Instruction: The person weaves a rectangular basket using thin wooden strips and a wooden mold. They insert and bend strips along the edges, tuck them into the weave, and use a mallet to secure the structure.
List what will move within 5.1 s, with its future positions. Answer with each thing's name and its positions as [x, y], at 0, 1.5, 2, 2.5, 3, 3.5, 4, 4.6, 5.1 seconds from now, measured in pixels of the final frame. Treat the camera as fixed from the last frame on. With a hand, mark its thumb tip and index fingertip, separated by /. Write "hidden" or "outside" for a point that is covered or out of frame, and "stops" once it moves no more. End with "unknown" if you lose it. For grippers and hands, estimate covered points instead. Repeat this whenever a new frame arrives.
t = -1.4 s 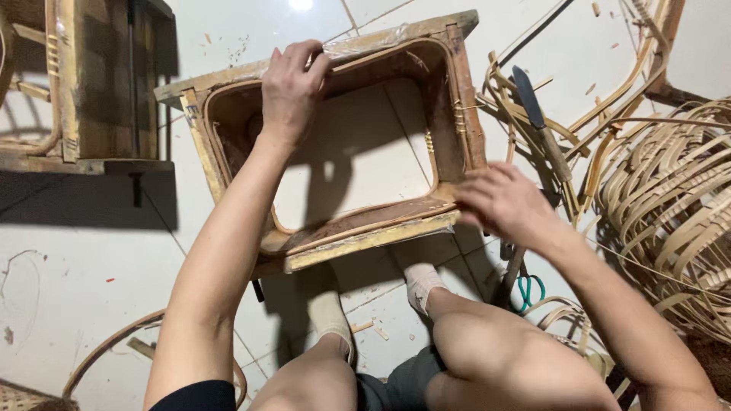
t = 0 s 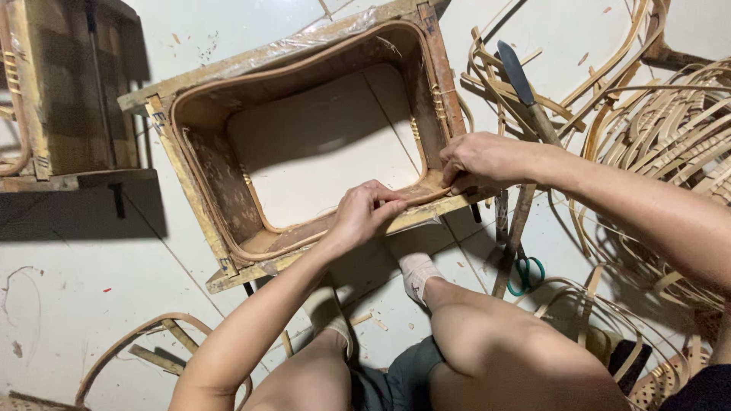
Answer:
woven bamboo mesh band: hidden hidden outside outside outside [268, 262] [300, 214] [303, 207] [159, 181]
left hand: [404, 207]/[401, 200] [292, 44]/[296, 31] [80, 211]/outside outside outside [218, 317]/[250, 279] [257, 161]/[271, 120] [269, 150]/[276, 131] outside
right hand: [456, 190]/[446, 183] [403, 28]/[399, 6] unknown

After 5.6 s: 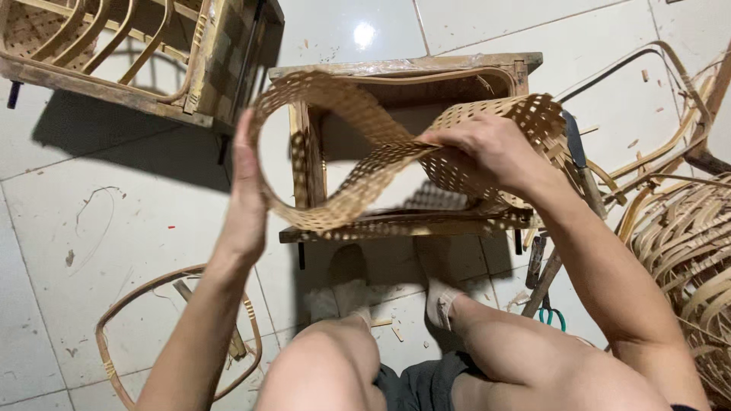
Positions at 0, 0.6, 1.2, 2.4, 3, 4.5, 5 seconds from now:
woven bamboo mesh band: [405, 154] [425, 152] [420, 150] [402, 150] [412, 150] [411, 139] [411, 148]
left hand: [237, 150]/[244, 109] [324, 144]/[310, 143] [383, 170]/[365, 121] [395, 149]/[402, 131] [352, 130]/[331, 61] [425, 222]/[419, 206] [409, 205]/[422, 196]
right hand: [449, 153]/[426, 137] [429, 147]/[414, 151] [405, 148]/[401, 151] [505, 146]/[493, 128] [436, 143]/[440, 103] [434, 211]/[434, 200] [476, 235]/[467, 196]

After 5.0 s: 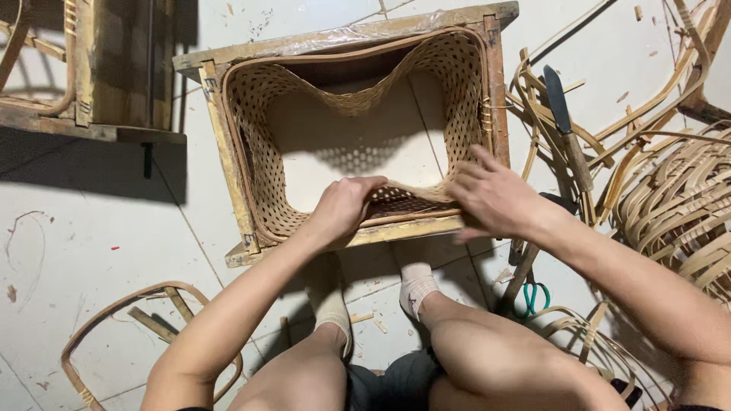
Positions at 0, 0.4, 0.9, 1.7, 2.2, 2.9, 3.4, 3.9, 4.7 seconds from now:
woven bamboo mesh band: [363, 137] [360, 139] [363, 140] [380, 131] [367, 141] [363, 141] stops
left hand: [373, 198]/[386, 185] [378, 204]/[389, 188] [362, 77]/[359, 82] [378, 76]/[364, 16] [369, 74]/[359, 20] [363, 78]/[356, 19] [358, 80]/[350, 30] [361, 72]/[347, 29] [340, 39]/[345, 31]
right hand: [448, 228]/[435, 183] [472, 217]/[474, 202] [477, 45]/[485, 48] [310, 260]/[320, 235] [342, 92]/[331, 79] [378, 39]/[376, 33] [371, 40]/[379, 42] [364, 42]/[371, 37] [329, 112]/[337, 102]

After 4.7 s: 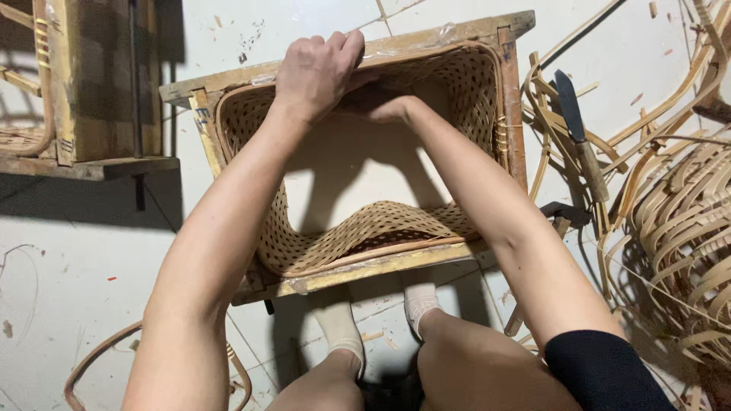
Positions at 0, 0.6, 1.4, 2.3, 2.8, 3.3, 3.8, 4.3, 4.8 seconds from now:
thin rectangular bamboo hoop: [623, 66] [623, 66] [623, 66] [623, 66] [623, 66] [616, 79] [566, 180] [429, 107] [400, 138]
wooden-handled knife: [580, 137] [580, 137] [580, 137] [589, 153] [560, 232] [554, 220] stops
left hand: [340, 50]/[345, 42] [407, 257]/[384, 189] [383, 277]/[391, 240] [399, 280]/[405, 267] [406, 266]/[425, 246] [402, 295]/[418, 276] [475, 179]/[530, 152] [424, 210]/[432, 198] [411, 211]/[422, 204]
right hand: [331, 129]/[339, 116] [363, 228]/[342, 212] [364, 236]/[347, 218] [569, 162]/[590, 142] [542, 233]/[560, 222] [567, 161]/[570, 157] outside outside [454, 51]/[447, 40]

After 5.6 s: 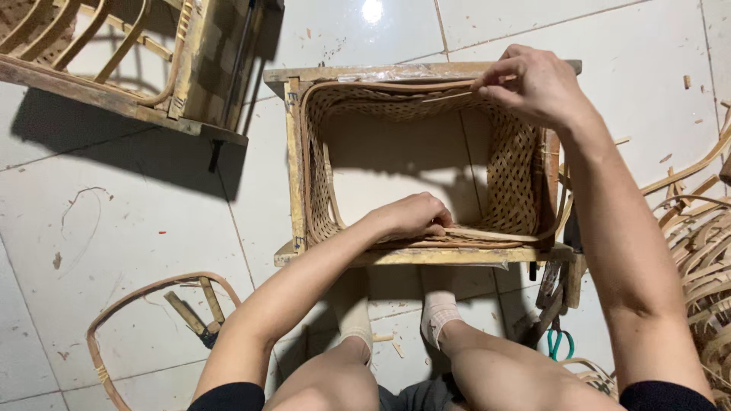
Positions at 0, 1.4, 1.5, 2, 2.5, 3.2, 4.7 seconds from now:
thin rectangular bamboo hoop: [440, 162] [413, 159] [413, 153] [406, 155] [405, 161] [408, 160] [437, 140]
left hand: [444, 236]/[449, 228] [433, 220]/[435, 209] [458, 206]/[463, 184] [434, 153]/[443, 125] [377, 133]/[386, 103] [391, 120]/[396, 116] [364, 179]/[362, 175]
right hand: [481, 98]/[486, 90] [548, 122]/[528, 100] [551, 128]/[528, 91] [527, 101]/[528, 95] [522, 180]/[504, 144] [514, 186]/[502, 141] [421, 202]/[404, 205]

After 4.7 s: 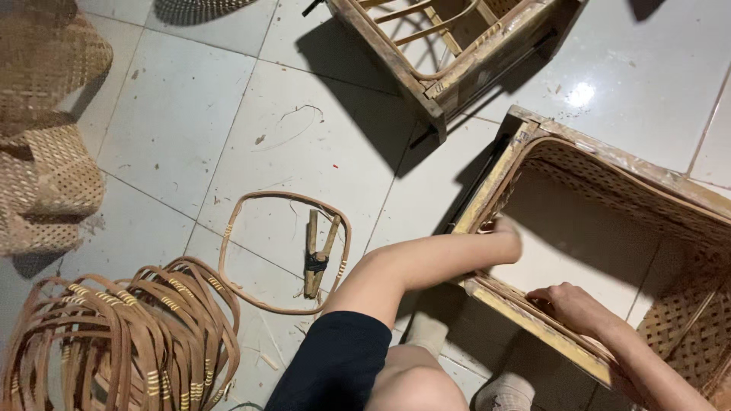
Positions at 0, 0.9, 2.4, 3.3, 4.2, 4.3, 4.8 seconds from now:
woven bamboo mesh band: [623, 263] [623, 263] [623, 263] [623, 263] [623, 263] [623, 263] [605, 277]
thin rectangular bamboo hoop: [611, 263] [608, 261] [581, 272] [581, 277] [597, 277] [604, 280] [604, 280]
left hand: [506, 245]/[505, 239] [473, 246]/[476, 239] [492, 271]/[499, 269] [474, 229]/[475, 214] [640, 213]/[648, 173] [628, 228]/[660, 185] [521, 342]/[523, 333]
right hand: [545, 304]/[524, 293] [542, 282]/[544, 282] [548, 284]/[533, 281] [619, 221]/[598, 218] [600, 230]/[580, 230] [574, 273]/[562, 268] [534, 358]/[540, 344]

